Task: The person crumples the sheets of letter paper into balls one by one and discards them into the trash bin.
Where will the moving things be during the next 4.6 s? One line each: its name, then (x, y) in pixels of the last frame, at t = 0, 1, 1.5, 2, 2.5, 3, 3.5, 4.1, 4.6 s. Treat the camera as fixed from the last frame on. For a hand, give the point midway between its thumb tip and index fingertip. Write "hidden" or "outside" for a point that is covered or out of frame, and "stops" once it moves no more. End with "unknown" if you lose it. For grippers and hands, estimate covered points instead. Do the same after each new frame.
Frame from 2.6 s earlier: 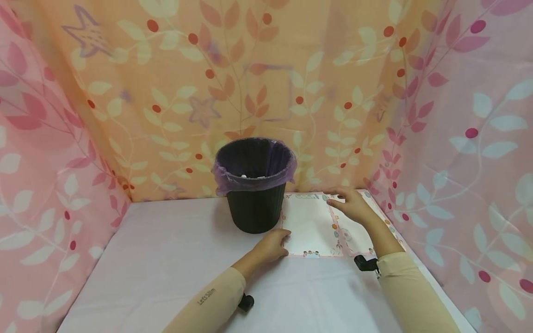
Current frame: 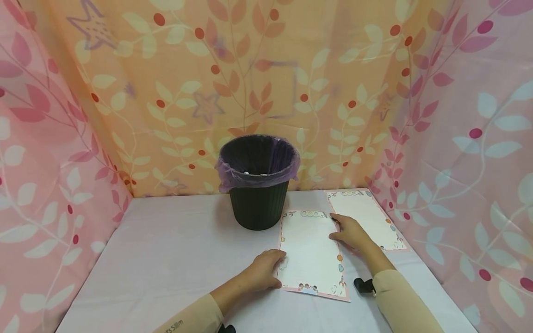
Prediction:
white letter paper with a decorated pink border: (312, 252) (313, 250) (320, 247) (328, 242) (327, 233) (302, 225) (274, 225) (272, 230) (270, 234)
left hand: (283, 273) (285, 271) (285, 249) (292, 241) (286, 237) (259, 238) (231, 231) (252, 239) (252, 234)
right hand: (330, 225) (337, 225) (350, 224) (361, 222) (363, 216) (340, 211) (311, 209) (298, 212) (293, 220)

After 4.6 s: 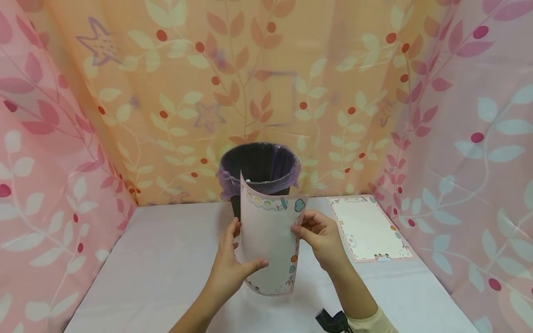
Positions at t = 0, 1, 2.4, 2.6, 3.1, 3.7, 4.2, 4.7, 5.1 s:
white letter paper with a decorated pink border: (268, 240) (264, 242) (254, 232) (260, 234) (258, 248) (261, 260) (268, 256) (263, 260) (261, 265)
left hand: (251, 240) (248, 241) (248, 244) (254, 249) (246, 249) (252, 256) (264, 257) (255, 255) (258, 259)
right hand: (292, 226) (287, 223) (266, 248) (266, 251) (263, 250) (270, 251) (273, 243) (270, 249) (269, 256)

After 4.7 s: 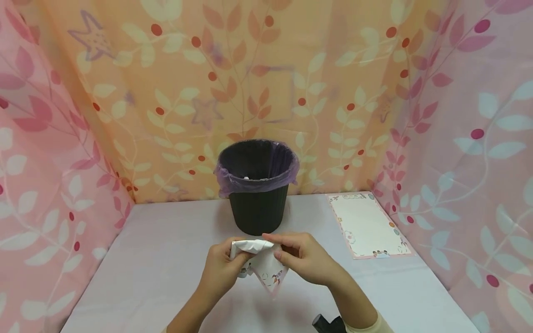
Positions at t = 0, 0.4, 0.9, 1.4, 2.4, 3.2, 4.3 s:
white letter paper with a decorated pink border: (261, 259) (259, 263) (267, 253) (267, 258) (255, 248) (258, 240) (260, 250)
right hand: (268, 248) (267, 255) (272, 243) (267, 247) (258, 251) (263, 247) (261, 255)

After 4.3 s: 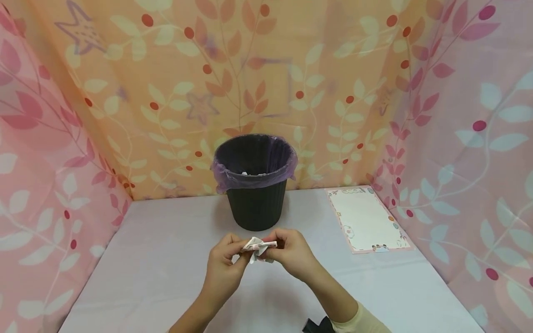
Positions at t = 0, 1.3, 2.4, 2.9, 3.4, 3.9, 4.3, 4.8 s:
left hand: (255, 248) (245, 243) (255, 246) (251, 250) (260, 249) (248, 247) (255, 254) (251, 251)
right hand: (259, 253) (249, 258) (253, 247) (253, 252) (259, 245) (259, 247) (264, 254) (255, 250)

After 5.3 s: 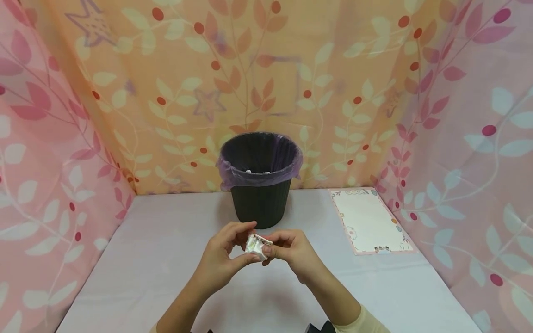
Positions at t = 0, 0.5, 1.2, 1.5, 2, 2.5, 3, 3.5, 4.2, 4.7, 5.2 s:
white letter paper with a decorated pink border: (258, 246) (253, 244) (257, 250) (259, 241) (264, 236) (268, 231) (269, 229) (270, 228) (275, 225) (286, 211) (294, 181)
left hand: (258, 247) (257, 245) (258, 252) (256, 243) (249, 233) (230, 197) (225, 170) (229, 158) stops
right hand: (259, 251) (256, 240) (257, 254) (259, 247) (263, 241) (267, 236) (268, 235) (269, 234) (275, 230) (288, 212) (296, 180)

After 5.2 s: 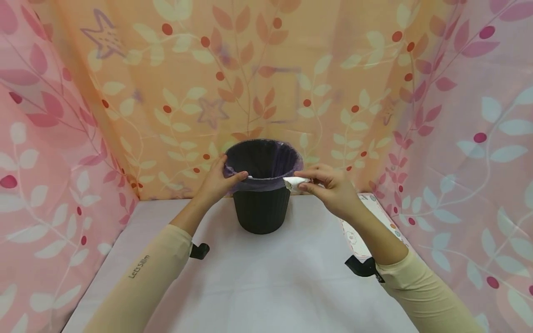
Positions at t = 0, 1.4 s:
white letter paper with a decorated pink border: (295, 184) (261, 120)
right hand: (297, 183) (259, 115)

